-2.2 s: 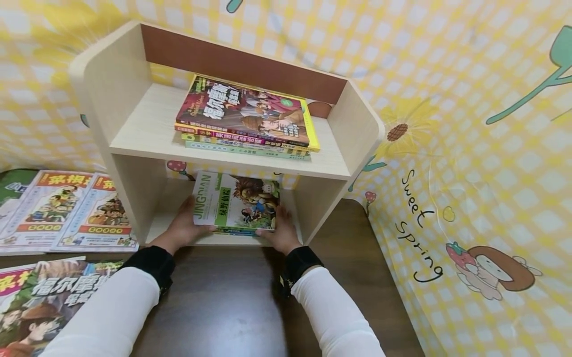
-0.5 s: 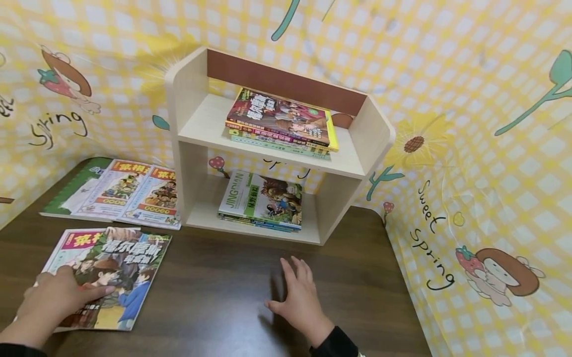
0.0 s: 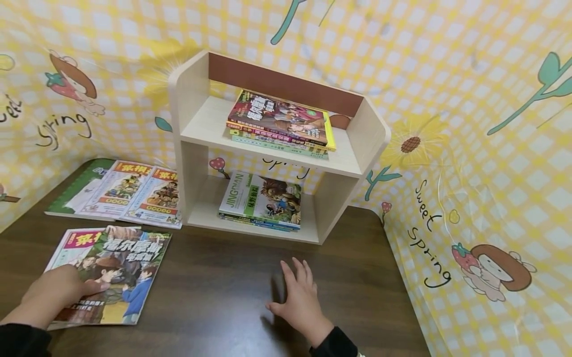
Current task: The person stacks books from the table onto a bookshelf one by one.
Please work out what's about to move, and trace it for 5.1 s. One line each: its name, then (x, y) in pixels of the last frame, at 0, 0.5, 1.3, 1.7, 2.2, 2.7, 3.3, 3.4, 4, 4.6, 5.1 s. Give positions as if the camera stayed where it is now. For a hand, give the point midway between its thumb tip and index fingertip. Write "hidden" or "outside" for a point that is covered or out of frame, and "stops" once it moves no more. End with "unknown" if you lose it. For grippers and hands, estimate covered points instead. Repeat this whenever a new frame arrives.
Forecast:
dark Sherlock Holmes cartoon book: (121, 275) (126, 273) (207, 260) (242, 246) (252, 244) (255, 251) (249, 274) (250, 278) (257, 285) (253, 260) (255, 235)

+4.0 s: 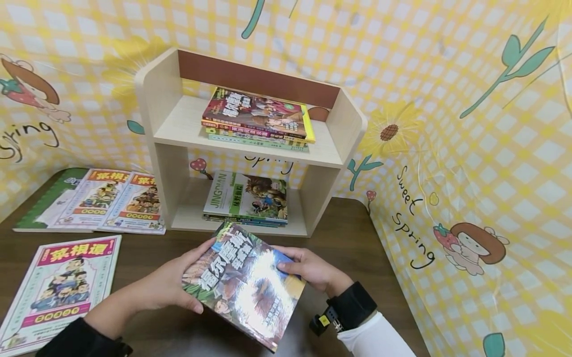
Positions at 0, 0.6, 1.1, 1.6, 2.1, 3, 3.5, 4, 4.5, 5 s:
dark Sherlock Holmes cartoon book: (245, 284) (240, 259) (240, 234) (237, 227) (238, 227) (242, 220) (242, 214) (244, 207) (244, 200) (245, 195)
left hand: (202, 268) (199, 252) (199, 238) (197, 233) (200, 232) (208, 226) (209, 220) (210, 215) (214, 211) (214, 202)
right hand: (263, 255) (273, 235) (271, 227) (263, 237) (260, 235) (262, 228) (262, 225) (260, 220) (259, 213) (259, 209)

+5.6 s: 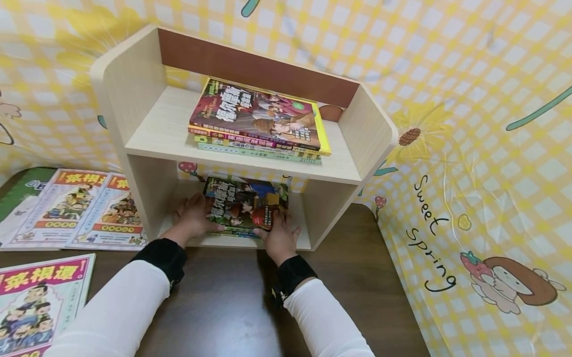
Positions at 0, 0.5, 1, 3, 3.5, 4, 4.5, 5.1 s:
dark Sherlock Holmes cartoon book: (242, 203) (240, 206) (247, 216) stops
pale book with magenta title banner: (27, 315) (27, 315) (27, 315) (35, 314) (82, 303) (178, 284) (218, 266) (232, 272)
left hand: (208, 211) (202, 213) (153, 249) outside (35, 310) (143, 293) (185, 273) (200, 286)

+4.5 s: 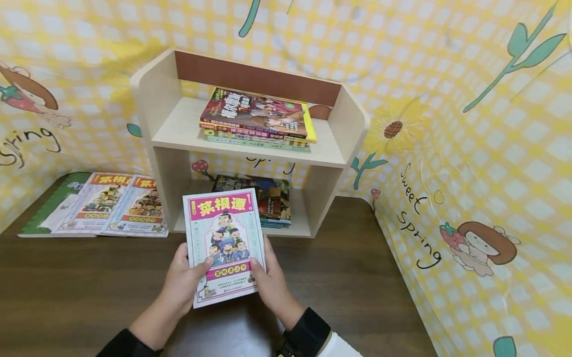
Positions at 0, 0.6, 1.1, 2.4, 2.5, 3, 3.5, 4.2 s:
pale book with magenta title banner: (226, 246) (238, 252) (243, 268) (248, 280) (247, 277) (244, 263) (245, 249) (240, 230)
left hand: (199, 248) (212, 261) (202, 268) (204, 270) (203, 269) (202, 261) (202, 252) (197, 237)
right hand: (250, 243) (262, 246) (268, 255) (267, 252) (268, 250) (279, 231) (284, 225) (276, 235)

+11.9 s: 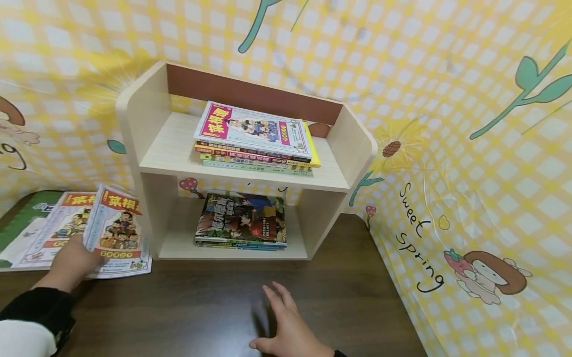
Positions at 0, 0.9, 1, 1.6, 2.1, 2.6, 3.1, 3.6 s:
pale blue book with orange-red title banner: (116, 231) (55, 286) (59, 295) (167, 282) (218, 276) (235, 274) (247, 294) (241, 303)
left hand: (87, 252) (39, 312) (40, 321) (132, 311) (191, 298) (209, 298) (193, 300) (183, 285)
right hand: (247, 311) (246, 304) (245, 303) (229, 293) (248, 273) (263, 265) (272, 271) (268, 272)

